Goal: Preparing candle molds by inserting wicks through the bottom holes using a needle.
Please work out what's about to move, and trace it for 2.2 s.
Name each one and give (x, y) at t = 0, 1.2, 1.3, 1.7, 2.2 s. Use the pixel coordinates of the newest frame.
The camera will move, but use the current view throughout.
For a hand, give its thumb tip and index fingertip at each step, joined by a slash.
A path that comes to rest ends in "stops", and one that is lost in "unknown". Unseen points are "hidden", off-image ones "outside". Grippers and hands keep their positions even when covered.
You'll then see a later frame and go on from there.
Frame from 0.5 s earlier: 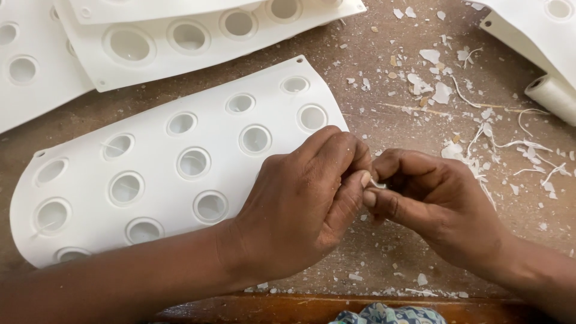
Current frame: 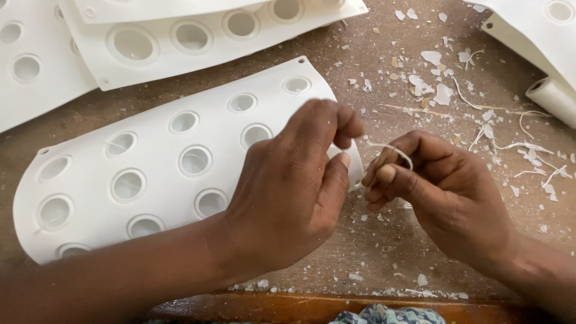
white silicone candle mold: (193, 163) (204, 176) (202, 181) (186, 189) (171, 189)
needle threaded with white wick: (392, 151) (367, 134) (361, 134) (349, 85) (338, 96)
left hand: (349, 164)/(347, 140) (323, 188)/(313, 179) (324, 180)/(316, 174) (320, 172)/(313, 150) (313, 163)/(310, 149)
right hand: (395, 174)/(380, 173) (364, 145)/(370, 140) (357, 148)/(361, 140) (350, 107)/(347, 103) (345, 111)/(342, 111)

